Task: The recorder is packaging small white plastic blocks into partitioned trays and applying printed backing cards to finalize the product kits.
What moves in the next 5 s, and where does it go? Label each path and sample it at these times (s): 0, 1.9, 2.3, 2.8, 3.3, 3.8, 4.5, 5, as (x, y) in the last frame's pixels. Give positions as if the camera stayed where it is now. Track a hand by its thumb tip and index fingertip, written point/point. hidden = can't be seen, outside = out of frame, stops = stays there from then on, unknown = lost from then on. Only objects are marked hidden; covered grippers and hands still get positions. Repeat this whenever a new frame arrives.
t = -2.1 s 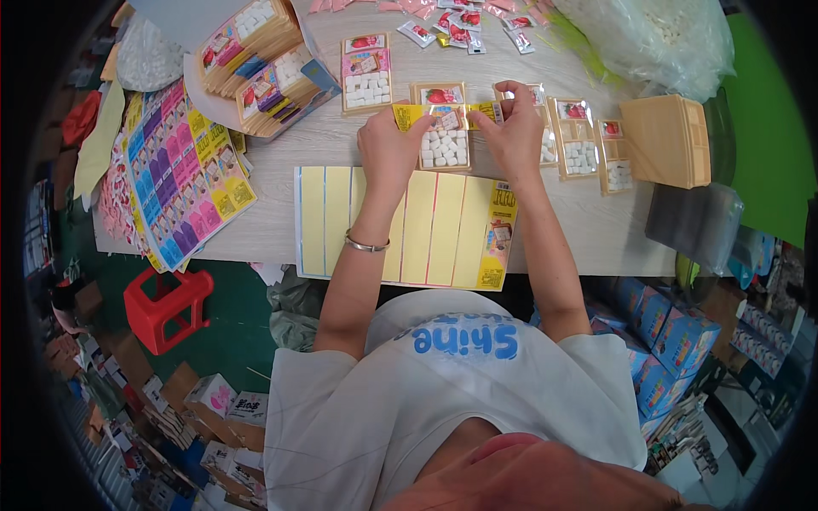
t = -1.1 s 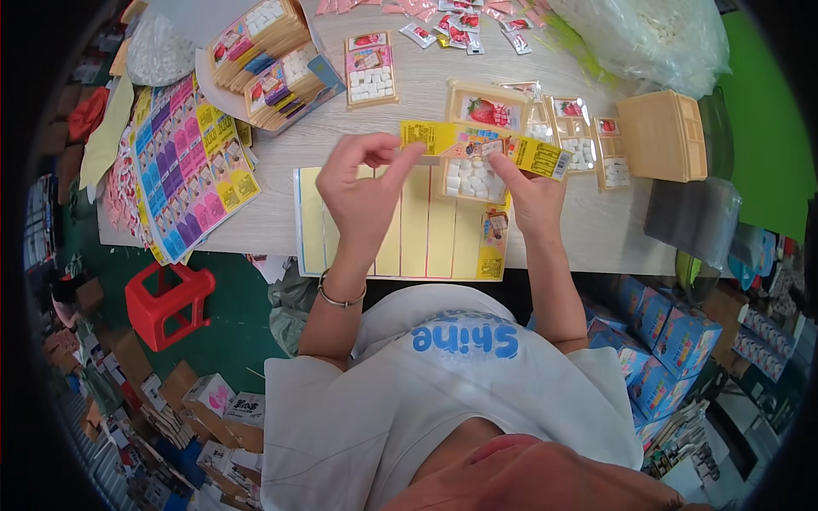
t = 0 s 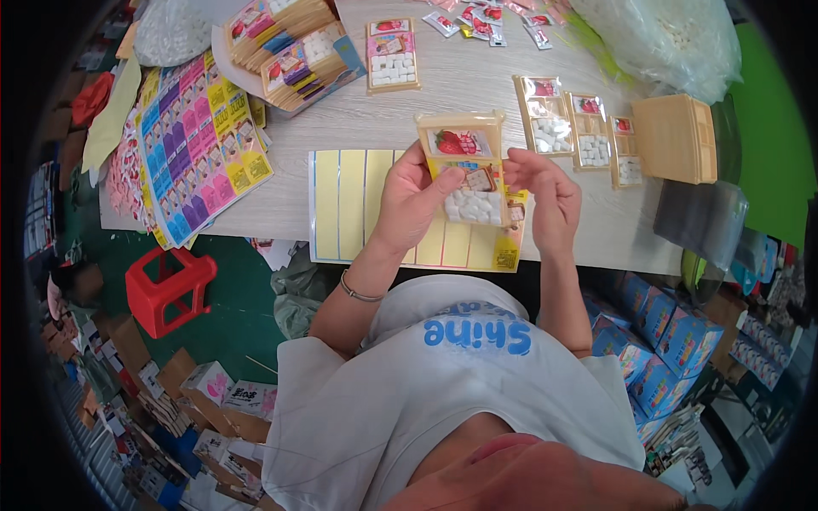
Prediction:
beige tray of white blocks: (465, 170) (406, 61) stops
beige tray of white blocks: (544, 115) (539, 119) (500, 117) (500, 117) (504, 107) (551, 150) (506, 217) (453, 141)
yellow label strip: (465, 175) (400, 50) stops
yellow label strip: (514, 220) (583, 272) (519, 108) (510, 108) (526, 101) (561, 159) (506, 224) (452, 136)
left hand: (459, 173)/(458, 138) (567, 137)/(560, 85) (504, 111)/(488, 85) (490, 100)/(467, 92) (484, 92)/(470, 76) (459, 160)/(454, 128) (481, 211)/(496, 186) (436, 142)/(434, 117)
right hand: (515, 171)/(503, 164) (626, 240)/(647, 224) (547, 109)/(562, 88) (525, 109)/(554, 97) (524, 106)/(575, 98) (550, 165)/(555, 155) (510, 203)/(499, 190) (463, 154)/(461, 142)

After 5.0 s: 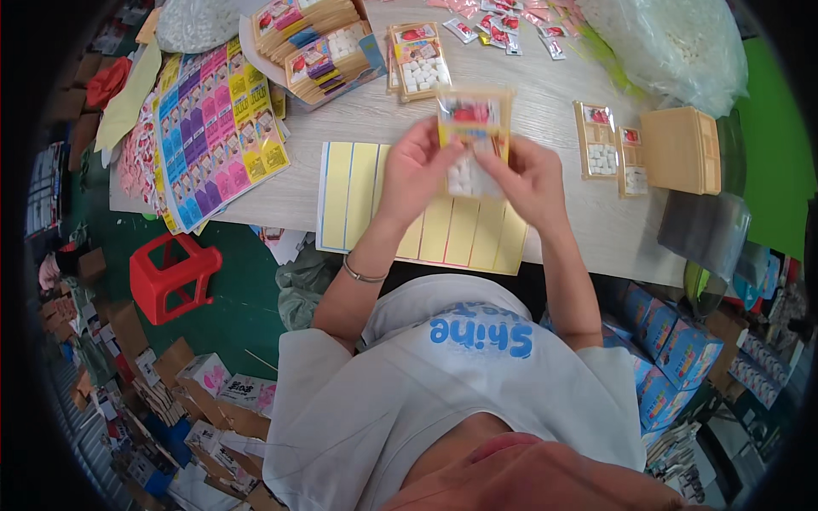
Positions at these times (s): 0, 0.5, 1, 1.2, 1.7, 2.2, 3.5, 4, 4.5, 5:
beige tray of white blocks: (473, 141) (491, 64) stops
yellow label strip: (473, 135) (482, 55) stops
folded multicolored sticker sheet: (421, 208) (420, 211) (499, 197) (534, 197) (529, 155) (488, 218) (489, 228) (475, 265) (462, 276) (466, 292)
yellow label strip: hidden hidden (640, 217) (654, 180) (440, 81) (406, 208) (370, 297) (361, 340) (392, 352) (396, 333)
left hand: (457, 141)/(455, 118) (483, 186)/(475, 159) (408, 237)/(428, 231) (455, 290)/(467, 268) (447, 109)/(425, 56) (421, 191)/(388, 165) (323, 261)/(351, 183) (341, 291)/(385, 206) (367, 311)/(433, 233) (343, 316)/(420, 254)
right hand: (481, 155)/(479, 144) (518, 163)/(522, 145) (634, 272)/(643, 260) (652, 218)/(662, 216) (632, 277)/(619, 189) (576, 218)/(605, 201) (609, 230)/(629, 182) (561, 266)/(572, 229) (537, 295)/(548, 268) (508, 284)/(506, 268)

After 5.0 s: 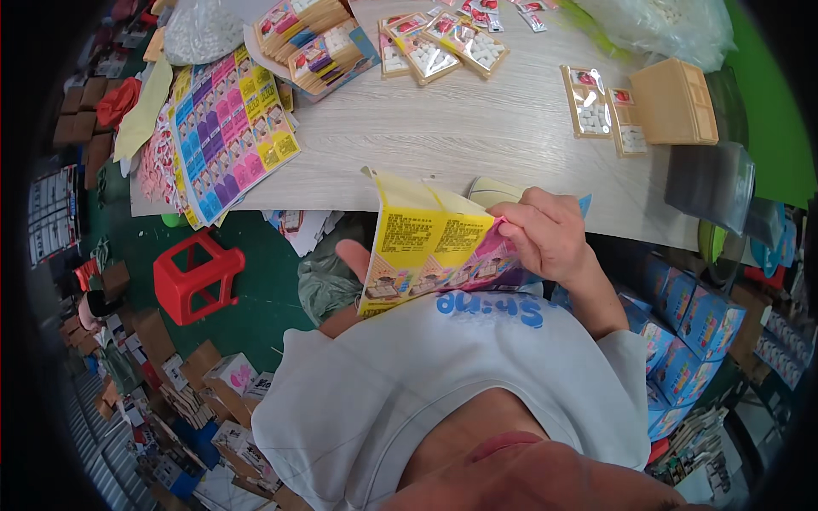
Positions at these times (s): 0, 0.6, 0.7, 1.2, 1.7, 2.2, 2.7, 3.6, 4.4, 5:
folded multicolored sticker sheet: (467, 249) (502, 215) (500, 217) (474, 236) (473, 217) (461, 184) (461, 186) (497, 192) (515, 193) (518, 197)
yellow label strip: (390, 272) (417, 232) (418, 233) (383, 242) (376, 192) (375, 159) (376, 173) (408, 165) (438, 177) (440, 180)
left hand: (343, 261)/(405, 196) (431, 221)/(430, 202) (427, 212)/(420, 197) (387, 201)/(378, 200) (347, 154)/(336, 150) (500, 148)/(492, 133) (540, 157)/(534, 148) (511, 144)/(503, 139) (441, 133)/(449, 130) (441, 132)/(445, 132)
right hand: (494, 224)/(490, 209) (445, 209)/(443, 190) (446, 209)/(444, 200) (491, 218)/(500, 192) (529, 189)/(532, 184) (563, 170)/(563, 170) (559, 159)/(556, 157) (547, 156)/(550, 151) (454, 138)/(450, 124) (460, 150)/(450, 135)

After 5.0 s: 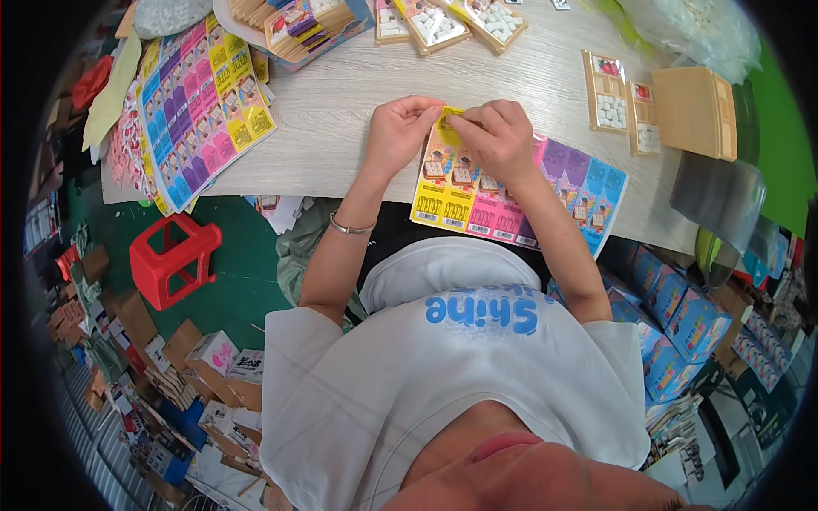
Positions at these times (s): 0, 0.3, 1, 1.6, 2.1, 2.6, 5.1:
beige tray of white blocks: (606, 92) (606, 92) (606, 92) (606, 92) (580, 82) (569, 98) (570, 211)
yellow label strip: (436, 166) (437, 163) (433, 164) (607, 294) (620, 216) (576, 85) (590, 210)
left hand: (440, 110)/(444, 110) (441, 110)/(447, 106) (436, 109)/(441, 105) (430, 80)/(420, 68) (596, 117)/(600, 60) (566, 76)/(552, 78) (563, 205)/(577, 206)
right hand: (462, 132)/(453, 116) (464, 126)/(452, 105) (458, 131)/(447, 114) (666, 287)/(678, 277) (653, 203)/(671, 167) (600, 95)/(612, 86) (578, 230)/(594, 216)

